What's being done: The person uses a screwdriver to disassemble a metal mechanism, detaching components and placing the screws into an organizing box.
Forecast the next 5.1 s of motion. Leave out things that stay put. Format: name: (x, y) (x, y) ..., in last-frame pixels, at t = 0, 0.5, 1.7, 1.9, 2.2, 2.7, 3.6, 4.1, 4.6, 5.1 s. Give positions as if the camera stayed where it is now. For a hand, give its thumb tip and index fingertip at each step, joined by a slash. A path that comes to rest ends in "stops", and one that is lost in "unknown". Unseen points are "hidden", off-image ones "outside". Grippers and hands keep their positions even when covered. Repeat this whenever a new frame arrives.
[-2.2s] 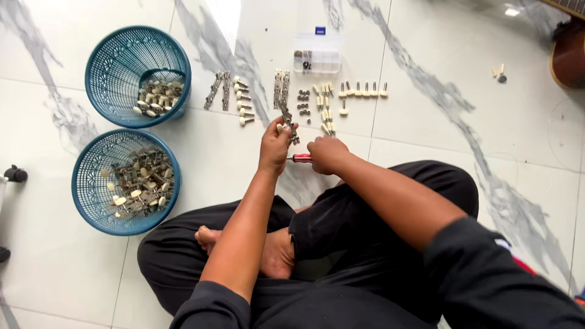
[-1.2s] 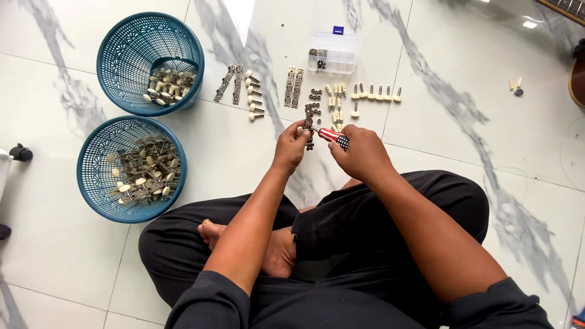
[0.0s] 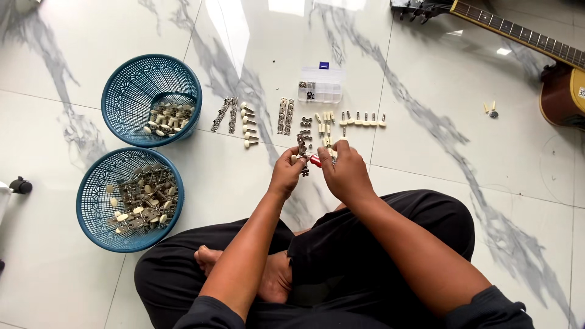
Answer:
right hand: (320, 149)/(333, 151) (317, 146)/(335, 141) (316, 164)/(329, 147) (322, 147)/(334, 148) (316, 152)/(334, 143) (321, 147)/(339, 144) (322, 165)/(332, 140) (318, 159)/(333, 138) (315, 157)/(335, 138) (321, 147)/(338, 138)

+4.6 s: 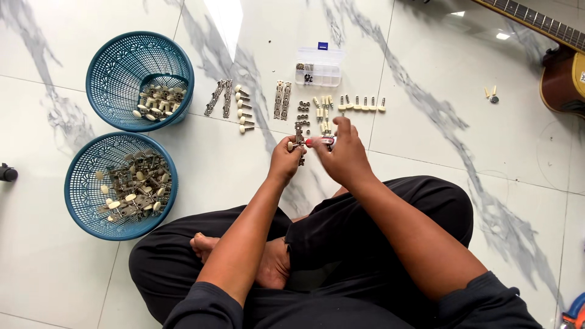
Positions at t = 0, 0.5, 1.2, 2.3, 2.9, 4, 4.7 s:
metal guitar tuner plate: (300, 144) (299, 144) (299, 143) (299, 143) (298, 141) (289, 134) (288, 135)
tuning key with cream knob: (292, 145) (293, 145) (292, 145) (292, 145) (291, 144) (280, 138) (279, 137)
left hand: (302, 149)/(303, 140) (302, 148)/(302, 140) (301, 148)/(302, 140) (302, 148)/(302, 139) (302, 145)/(301, 136) (297, 138)/(291, 128) (297, 139)/(290, 127)
right hand: (314, 141)/(334, 122) (319, 131)/(337, 122) (326, 139)/(339, 123) (327, 151)/(323, 121) (328, 151)/(325, 122) (338, 145)/(338, 128) (336, 145)/(337, 131)

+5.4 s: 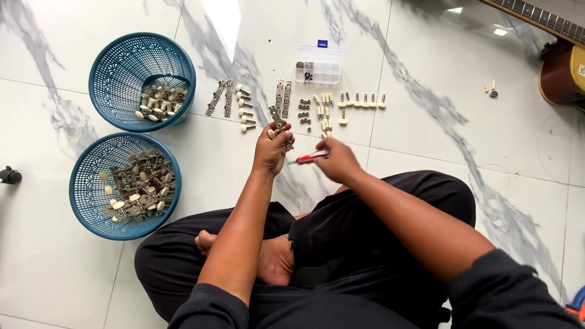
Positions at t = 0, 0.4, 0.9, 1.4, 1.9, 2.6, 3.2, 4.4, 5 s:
stars-and-stripes screwdriver: (310, 157) (300, 164) (299, 156) stops
metal guitar tuner plate: (282, 127) (292, 134) (296, 137) (293, 134) (303, 140) (303, 135) (312, 146) (287, 134) (299, 135)
tuning key with cream knob: (274, 133) (285, 139) (287, 141) (286, 139) (297, 145) (296, 140) (305, 152) (283, 140) (292, 140)
left hand: (291, 133)/(284, 122) (301, 142)/(296, 131) (303, 144)/(299, 134) (302, 140)/(297, 131) (311, 149)/(307, 140) (311, 144)/(307, 133) (316, 155)/(317, 148) (294, 143)/(289, 132) (306, 143)/(292, 128)
right hand: (317, 159)/(317, 149) (312, 172)/(308, 164) (305, 141)/(302, 139) (304, 140)/(302, 139) (314, 85)/(314, 85) (310, 90)/(310, 88) (308, 145)/(316, 149) (305, 128)/(306, 130) (308, 135)/(303, 132)

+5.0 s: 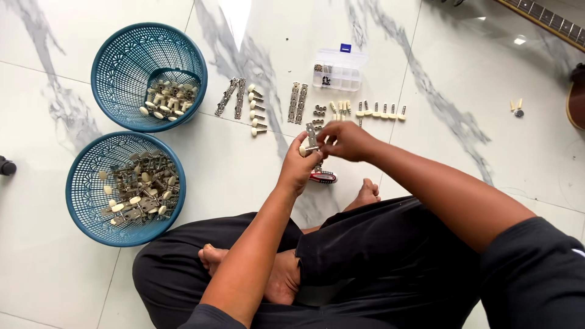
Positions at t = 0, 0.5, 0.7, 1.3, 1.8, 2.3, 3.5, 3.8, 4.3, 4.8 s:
metal guitar tuner plate: (314, 145) (322, 149) (317, 149) (305, 139) (305, 138) (308, 137) (323, 142) (329, 148) (335, 182) (331, 165)
tuning key with cream knob: (306, 150) (315, 151) (310, 150) (298, 143) (298, 142) (301, 140) (314, 142) (322, 150) (328, 144) (335, 138)
left hand: (321, 155)/(306, 137) (329, 162)/(319, 152) (323, 159)/(315, 153) (314, 149)/(304, 142) (314, 148)/(304, 142) (316, 148)/(306, 142) (316, 143)/(318, 142) (320, 149)/(326, 148) (339, 177)/(343, 174) (341, 171)/(341, 169)
right hand: (324, 147)/(319, 143) (327, 155)/(325, 151) (322, 152)/(320, 149) (371, 119)/(370, 115) (356, 116)/(353, 114) (351, 118)/(351, 119) (337, 142)/(330, 138) (326, 156)/(317, 115) (316, 154)/(323, 155) (332, 147)/(325, 137)

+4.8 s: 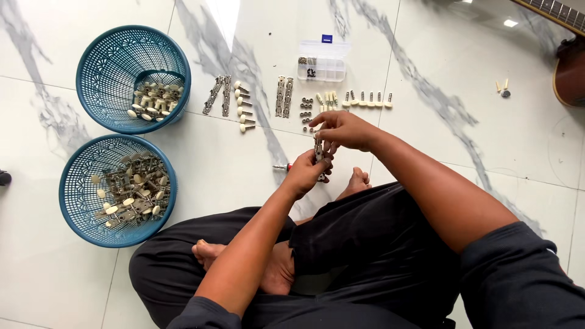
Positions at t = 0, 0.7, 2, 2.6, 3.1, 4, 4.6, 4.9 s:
stars-and-stripes screwdriver: (287, 167) (287, 167) (287, 167) (286, 184) (275, 233) (298, 205) (357, 191) (352, 190)
metal guitar tuner plate: (319, 155) (316, 154) (295, 140) (284, 129) (287, 132) (301, 137) (301, 139) (298, 135)
tuning key with cream knob: (318, 127) (357, 101) hidden (355, 117) stops
left hand: (329, 161)/(330, 158) (326, 159)/(326, 159) (290, 136)/(304, 137) (279, 124)/(292, 120) (280, 124)/(294, 128) (295, 129)/(308, 135) (299, 133)/(309, 138) (294, 130)/(306, 135)
right hand: (318, 137)/(311, 128) (357, 102)/(359, 98) (368, 114)/(364, 117) (313, 175)/(314, 168) (324, 185)/(327, 186) (323, 181)/(324, 182) (320, 190)/(325, 171) (320, 184)/(325, 168)

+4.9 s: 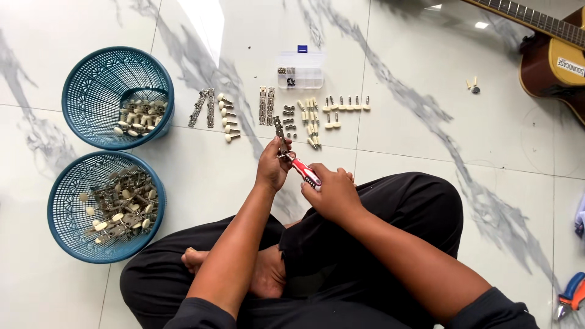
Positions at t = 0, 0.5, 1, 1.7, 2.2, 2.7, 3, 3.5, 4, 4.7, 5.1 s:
stars-and-stripes screwdriver: (305, 172) (306, 166) (305, 168) (311, 168) (311, 166) (311, 166) (305, 169) (311, 161) stops
metal guitar tuner plate: (282, 141) (281, 139) (282, 139) (289, 145) (285, 140) (288, 140) (294, 140) (285, 136) (285, 137) (283, 138) (281, 137)
left hand: (277, 137)/(289, 141) (276, 136)/(289, 140) (277, 136)/(289, 140) (285, 137)/(295, 142) (282, 135)/(292, 140) (285, 137)/(294, 143) (290, 139)/(300, 148) (282, 133)/(292, 139) (284, 133)/(294, 140) (280, 136)/(292, 141) (278, 136)/(289, 141)
right hand: (304, 185)/(308, 169) (305, 176)/(307, 166) (304, 179)/(306, 168) (309, 180)/(311, 163) (310, 174)/(316, 162) (326, 155)/(317, 172) (303, 179)/(304, 164) (306, 173)/(325, 147) (319, 153)/(332, 144) (313, 172)/(323, 147) (313, 168)/(323, 144)

